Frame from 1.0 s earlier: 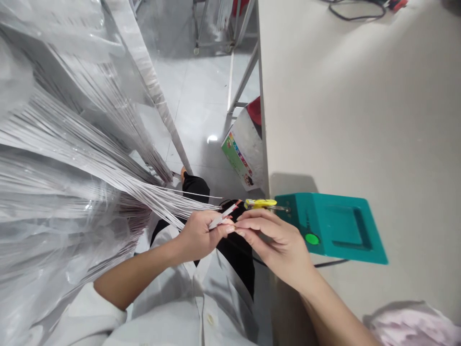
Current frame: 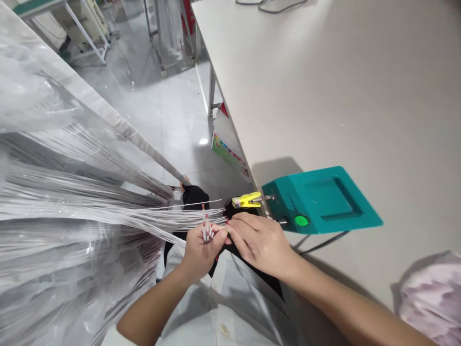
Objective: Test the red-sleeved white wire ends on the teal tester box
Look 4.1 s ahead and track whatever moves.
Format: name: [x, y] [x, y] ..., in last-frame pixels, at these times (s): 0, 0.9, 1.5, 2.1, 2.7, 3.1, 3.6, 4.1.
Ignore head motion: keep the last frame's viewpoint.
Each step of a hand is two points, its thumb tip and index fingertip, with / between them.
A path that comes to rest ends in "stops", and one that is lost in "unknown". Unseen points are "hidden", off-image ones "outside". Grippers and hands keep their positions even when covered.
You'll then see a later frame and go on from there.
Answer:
bunch of white wires with red-sleeved ends: [207, 232] [210, 230] [211, 211] [217, 209] [206, 211] [202, 222] [209, 226] [215, 220]
left hand: [226, 231]/[227, 242] [226, 234]/[229, 239] [226, 211]/[225, 197] [234, 212]/[234, 200] [223, 212]/[221, 200] [224, 221]/[220, 198] [231, 243]/[235, 215] [230, 226]/[233, 219]
right hand: [232, 227]/[228, 232] [231, 229]/[228, 231] [266, 198]/[254, 194] [265, 193]/[260, 203] [245, 213]/[247, 186] [233, 225]/[223, 219] [228, 231]/[223, 236] [223, 228]/[216, 224]

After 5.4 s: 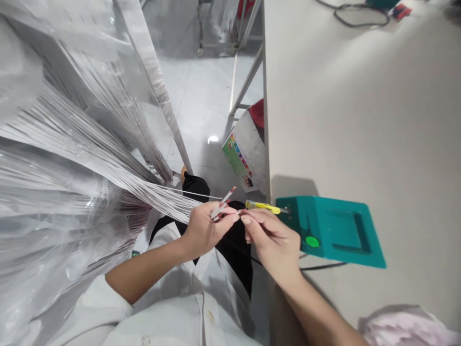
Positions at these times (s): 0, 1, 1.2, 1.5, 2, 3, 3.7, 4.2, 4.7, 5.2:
bunch of white wires with red-sleeved ends: [219, 210] [231, 226] [219, 214] [218, 214] [222, 212] [215, 216] [208, 210] [212, 211] [217, 212] [212, 207]
left hand: [236, 216]/[237, 218] [238, 227]/[242, 235] [236, 219]/[233, 224] [231, 217]/[227, 227] [243, 219]/[241, 226] [239, 218]/[237, 228] [234, 212]/[234, 215] [238, 214]/[236, 219] [244, 218]/[240, 229] [238, 214]/[234, 222]
right hand: [245, 219]/[240, 218] [254, 228]/[254, 239] [256, 216]/[253, 224] [250, 223]/[245, 207] [254, 219]/[247, 219] [250, 218]/[240, 217] [261, 215]/[250, 206] [255, 216]/[248, 220] [252, 217]/[245, 219] [256, 219]/[247, 218]

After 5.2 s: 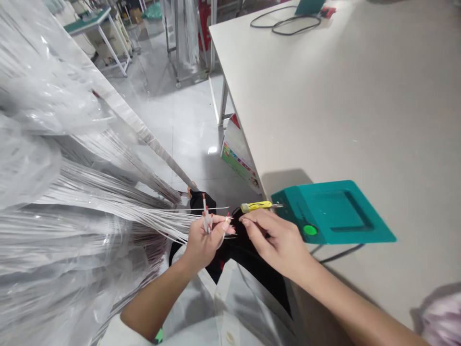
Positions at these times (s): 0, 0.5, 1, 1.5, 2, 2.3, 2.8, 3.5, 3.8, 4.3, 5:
bunch of white wires with red-sleeved ends: [207, 221] [225, 230] [222, 213] [232, 214] [230, 215] [219, 215] [213, 222] [211, 212] [226, 219] [215, 213] [213, 218]
left hand: [230, 222]/[231, 230] [233, 231]/[236, 215] [241, 215]/[238, 201] [243, 215]/[241, 201] [241, 215]/[237, 201] [233, 215]/[232, 203] [239, 230]/[240, 207] [225, 213]/[223, 206] [243, 223]/[245, 212] [231, 216]/[238, 218] [228, 217]/[229, 218]
right hand: [247, 223]/[240, 224] [246, 227]/[249, 232] [275, 206]/[264, 195] [277, 202]/[273, 211] [262, 210]/[255, 191] [254, 219]/[255, 193] [237, 227]/[230, 224] [252, 213]/[244, 203] [230, 225]/[220, 221] [239, 215]/[238, 223] [242, 218]/[234, 214]

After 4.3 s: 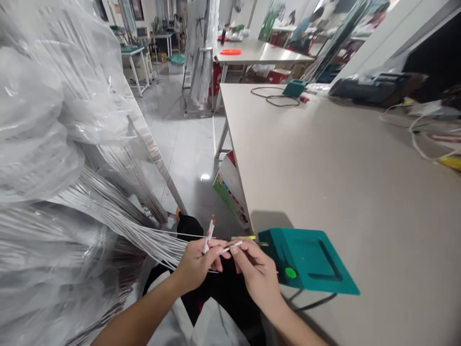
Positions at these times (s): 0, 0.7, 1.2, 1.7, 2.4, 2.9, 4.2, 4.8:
bunch of white wires with red-sleeved ends: [208, 241] [205, 246] [213, 252] [203, 249] [206, 247] [208, 248] [197, 246] [197, 244]
left hand: [223, 246]/[228, 250] [220, 247]/[220, 249] [220, 252]/[223, 256] [219, 248]/[221, 250] [224, 257]/[222, 264] [228, 256]/[227, 267] [217, 249]/[216, 254] [218, 248]/[216, 253]
right hand: [232, 247]/[229, 255] [232, 250]/[226, 245] [229, 248]/[226, 254] [229, 251]/[229, 260] [230, 256]/[226, 261] [229, 251]/[223, 252] [234, 255]/[227, 250] [237, 255]/[232, 254]

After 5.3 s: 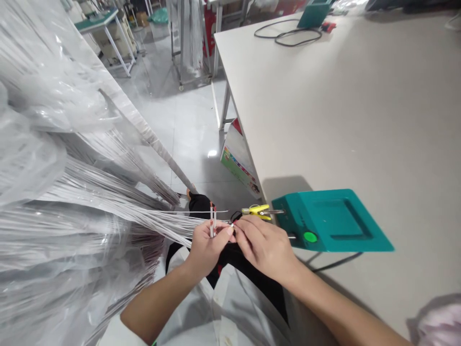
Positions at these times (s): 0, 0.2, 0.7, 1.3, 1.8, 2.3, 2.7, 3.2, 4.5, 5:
bunch of white wires with red-sleeved ends: [213, 226] [206, 223] [213, 229] [212, 230] [218, 223] [227, 214] [232, 215] [227, 216] [212, 212] [220, 207]
left hand: [233, 228]/[231, 237] [226, 222]/[225, 228] [233, 232]/[234, 243] [226, 229]/[229, 232] [233, 229]/[232, 227] [246, 221]/[241, 207] [248, 223]/[245, 211] [243, 224]/[239, 210] [234, 219]/[234, 210] [228, 218]/[229, 221]
right hand: [240, 229]/[234, 228] [247, 233]/[239, 230] [242, 233]/[232, 231] [236, 234]/[241, 243] [263, 224]/[257, 224] [267, 211]/[269, 216] [267, 210]/[269, 215] [259, 218]/[259, 197] [216, 246]/[214, 244] [216, 230]/[214, 245]

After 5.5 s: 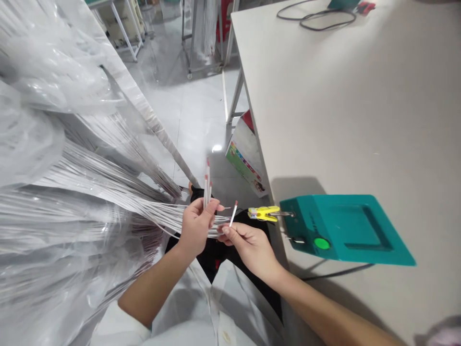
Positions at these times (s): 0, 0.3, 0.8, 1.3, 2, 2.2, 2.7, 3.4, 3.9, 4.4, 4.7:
bunch of white wires with red-sleeved ends: [207, 194] [206, 207] [221, 217] [214, 215] [211, 211] [213, 210] [215, 214] [219, 218] [236, 247] [224, 218] [218, 216]
left hand: [218, 202]/[218, 204] [227, 213]/[229, 214] [231, 223]/[234, 226] [230, 222]/[234, 229] [233, 223]/[234, 234] [236, 221]/[235, 222] [237, 222]/[236, 232] [238, 227]/[237, 233] [240, 239]/[245, 251] [242, 227]/[239, 234] [240, 226]/[238, 233]
right hand: [223, 227]/[220, 237] [228, 231]/[219, 234] [241, 223]/[236, 224] [243, 223]/[243, 229] [242, 219]/[238, 222] [242, 216]/[237, 218] [249, 224]/[239, 219] [254, 225]/[243, 222] [265, 239]/[263, 248] [251, 235]/[246, 220] [246, 223]/[242, 230]

